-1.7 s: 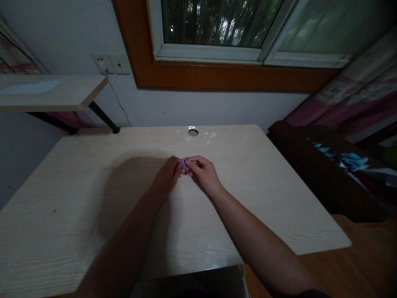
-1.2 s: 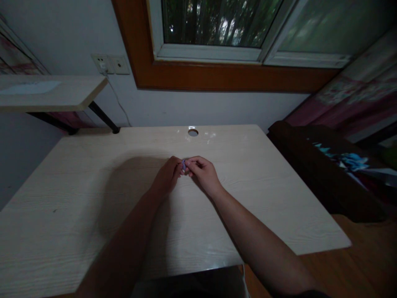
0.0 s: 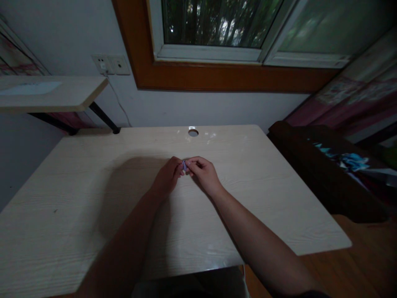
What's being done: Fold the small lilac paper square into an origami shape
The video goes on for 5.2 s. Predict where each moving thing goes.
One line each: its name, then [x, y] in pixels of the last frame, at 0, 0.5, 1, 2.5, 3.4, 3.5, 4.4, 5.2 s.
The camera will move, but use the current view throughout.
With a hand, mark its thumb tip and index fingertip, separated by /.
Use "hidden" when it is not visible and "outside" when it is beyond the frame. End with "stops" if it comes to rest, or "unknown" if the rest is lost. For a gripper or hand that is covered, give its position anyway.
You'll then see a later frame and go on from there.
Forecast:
left hand: [182, 166]/[184, 169] [181, 164]/[182, 167] [181, 164]/[181, 166] [183, 167]/[186, 163] [180, 164]/[182, 164] [180, 164]/[181, 165] [179, 164]/[178, 165] [179, 166]/[177, 163]
right hand: [187, 162]/[186, 164] [187, 162]/[187, 161] [187, 163]/[185, 163] [188, 169]/[187, 170] [189, 167]/[189, 168] [189, 166]/[189, 168] [187, 168]/[185, 168] [184, 171]/[183, 170]

